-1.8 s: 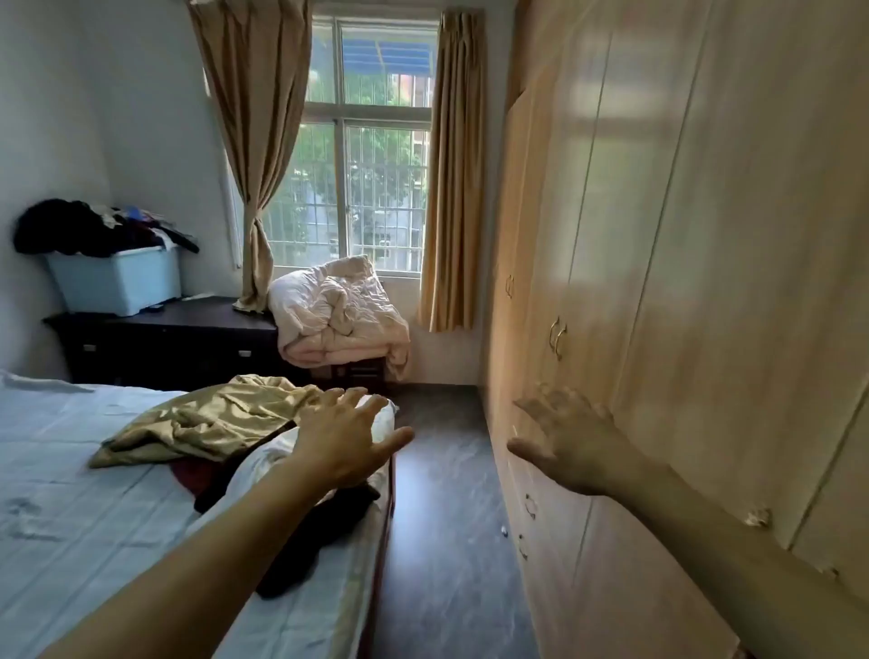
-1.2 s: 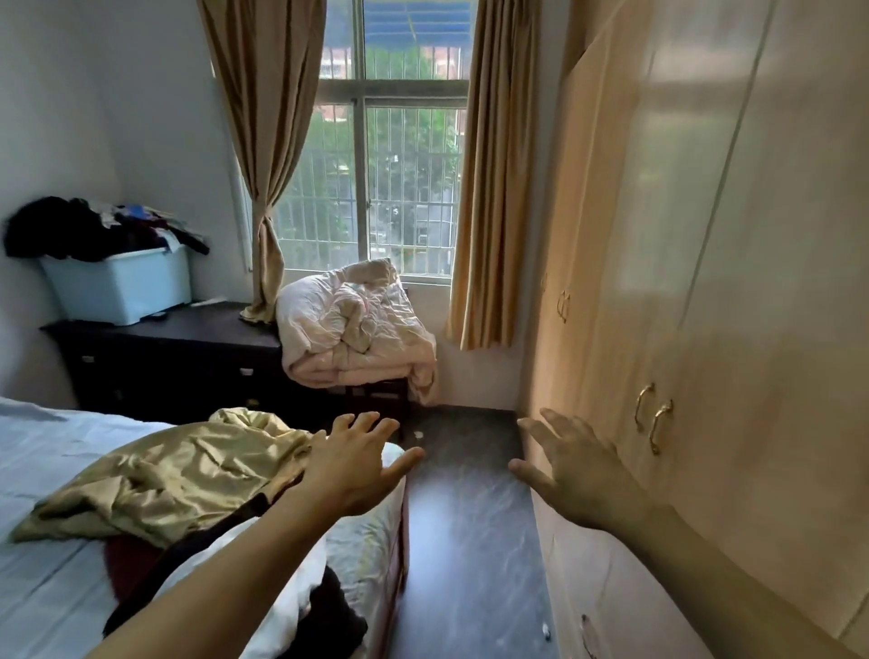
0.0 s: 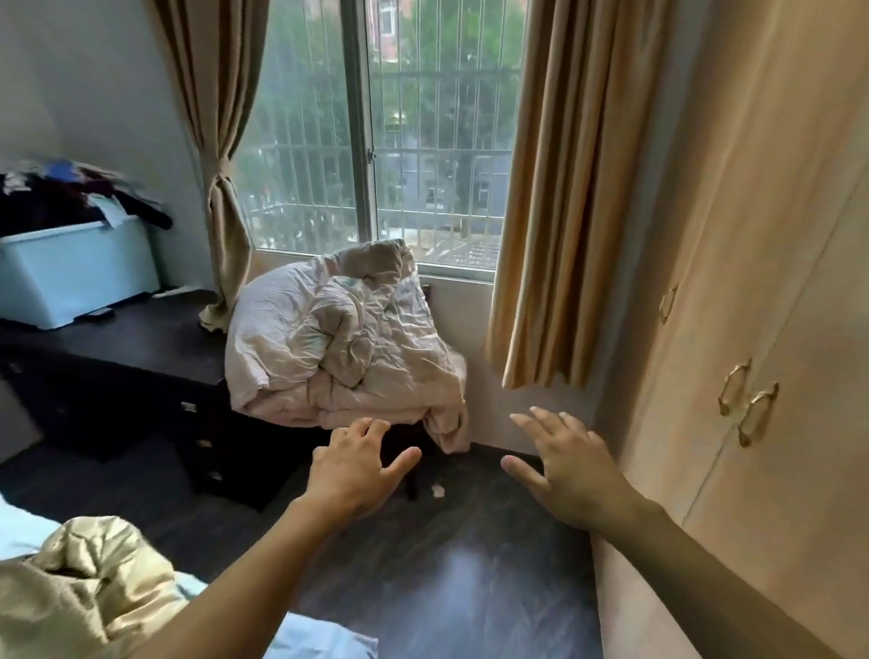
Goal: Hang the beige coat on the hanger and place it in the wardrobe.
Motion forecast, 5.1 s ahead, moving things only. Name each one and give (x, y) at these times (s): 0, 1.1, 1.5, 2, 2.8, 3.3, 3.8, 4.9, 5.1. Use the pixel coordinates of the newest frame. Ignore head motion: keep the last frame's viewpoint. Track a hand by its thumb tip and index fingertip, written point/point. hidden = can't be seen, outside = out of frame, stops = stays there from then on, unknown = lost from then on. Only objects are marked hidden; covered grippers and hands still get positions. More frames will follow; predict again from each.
beige coat on a pink hanger: (82, 598) (82, 598) (82, 598) (82, 598) (82, 598) (82, 598) outside outside outside
left hand: (417, 449)/(389, 422) (265, 323)/(234, 330) (207, 339)/(173, 357) (68, 399)/(31, 426) outside (2, 644)/outside outside outside (105, 634)/outside
right hand: (503, 454)/(512, 410) (294, 304)/(283, 294) (232, 311)/(211, 307) (94, 356)/(57, 356) outside outside outside outside outside

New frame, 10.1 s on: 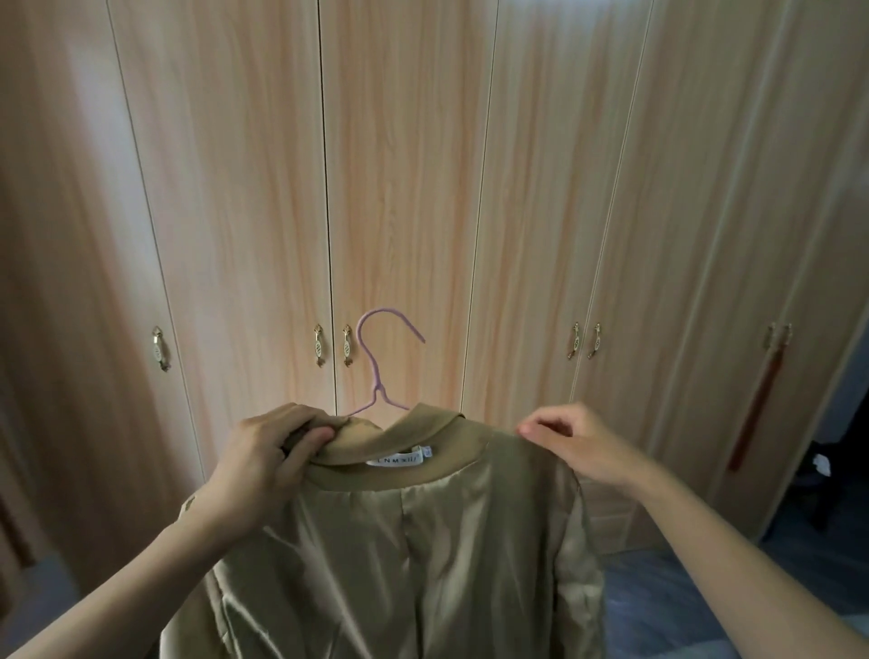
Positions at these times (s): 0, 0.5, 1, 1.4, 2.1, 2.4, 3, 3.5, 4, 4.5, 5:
beige coat on a pink hanger: (394, 550) (379, 561) (287, 573) (287, 519) (307, 399) (294, 392) (287, 370) (277, 380) (293, 409) (332, 438) (361, 424)
wooden wardrobe door with brass handle: (405, 231) (405, 231) (405, 231) (405, 231) (405, 231) (405, 231) (385, 257) (383, 268) (393, 281) (440, 285) (479, 271)
left hand: (329, 431)/(347, 428) (321, 434)/(333, 429) (253, 435)/(266, 429) (242, 430)/(241, 415) (273, 360)/(270, 354) (274, 361)/(268, 354) (270, 345)/(266, 340) (269, 355)/(263, 352) (289, 372)/(284, 365) (324, 390)/(320, 380) (354, 371)/(348, 364)
right hand: (516, 431)/(510, 440) (456, 427)/(449, 433) (351, 438)/(362, 452) (340, 412)/(352, 421) (333, 353)/(339, 358) (322, 346)/(329, 353) (325, 333)/(339, 319) (330, 353)/(327, 324) (358, 371)/(354, 357) (416, 400)/(420, 366) (456, 389)/(490, 366)

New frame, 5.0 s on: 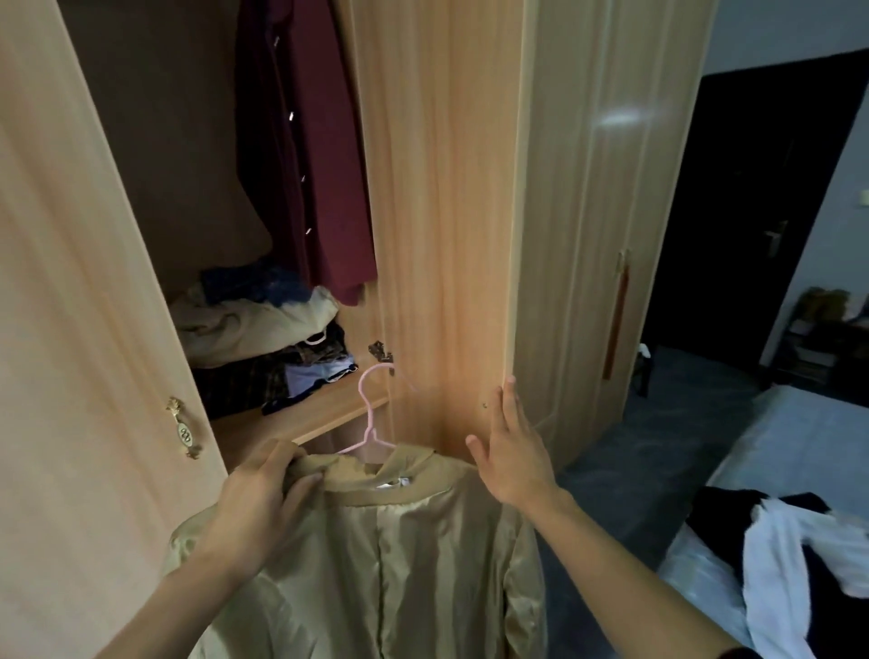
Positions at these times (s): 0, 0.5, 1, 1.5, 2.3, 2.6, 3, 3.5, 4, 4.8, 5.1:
beige coat on a pink hanger: (373, 564) (371, 523) (333, 508) (252, 483) (303, 419) (319, 441) (254, 571) outside outside (102, 542) (144, 364)
wooden wardrobe door with brass handle: (448, 258) (455, 226) (424, 218) stops
wooden wardrobe door with brass handle: (68, 353) (68, 353) (68, 353) outside outside outside outside hidden hidden hidden hidden
left hand: (316, 475)/(302, 469) (324, 441)/(313, 426) (284, 407)/(271, 399) (197, 358)/(193, 348) (183, 344)/(180, 319) (190, 371)/(181, 345) (35, 525)/(43, 487) outside unknown
right hand: (468, 432)/(499, 385) (491, 404)/(512, 374) (362, 388)/(366, 395) (304, 375)/(302, 383) (302, 346)/(304, 353) (316, 349)/(317, 356) (230, 433)/(235, 441) outside outside (75, 344)/(73, 348) (146, 222)/(144, 210)

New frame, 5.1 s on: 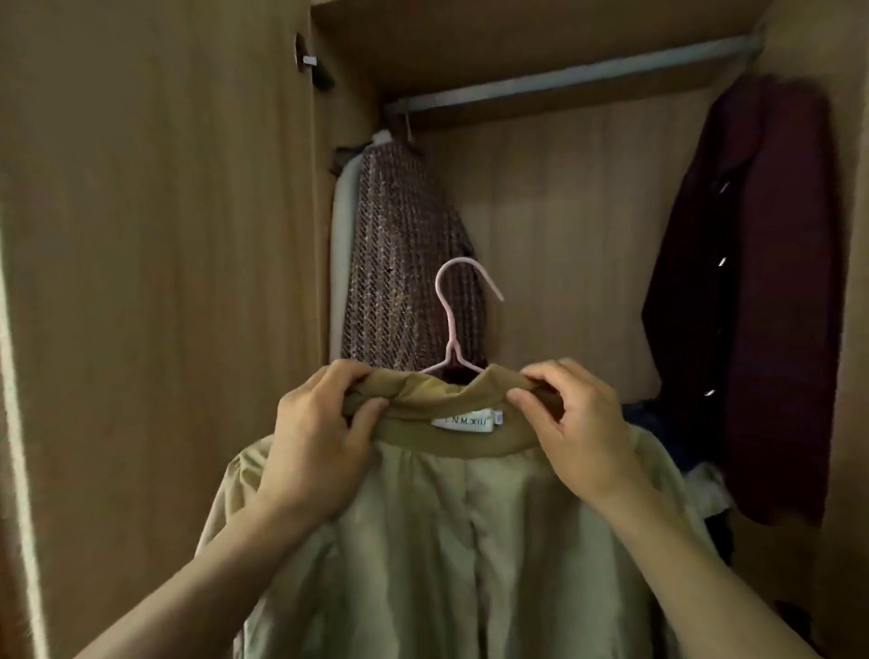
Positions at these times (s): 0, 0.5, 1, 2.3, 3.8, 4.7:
beige coat on a pink hanger: (455, 537) (474, 383) (445, 292) (410, 217) (399, 269) (407, 304)
left hand: (377, 402)/(377, 380) (405, 305)/(411, 279) (394, 223)/(403, 202) (408, 118)/(409, 113) (386, 327)/(385, 290) (447, 321)/(436, 294)
right hand: (512, 391)/(516, 378) (531, 299)/(531, 280) (500, 216)/(498, 207) (446, 136)/(445, 128) (426, 281)/(437, 251) (469, 323)/(474, 303)

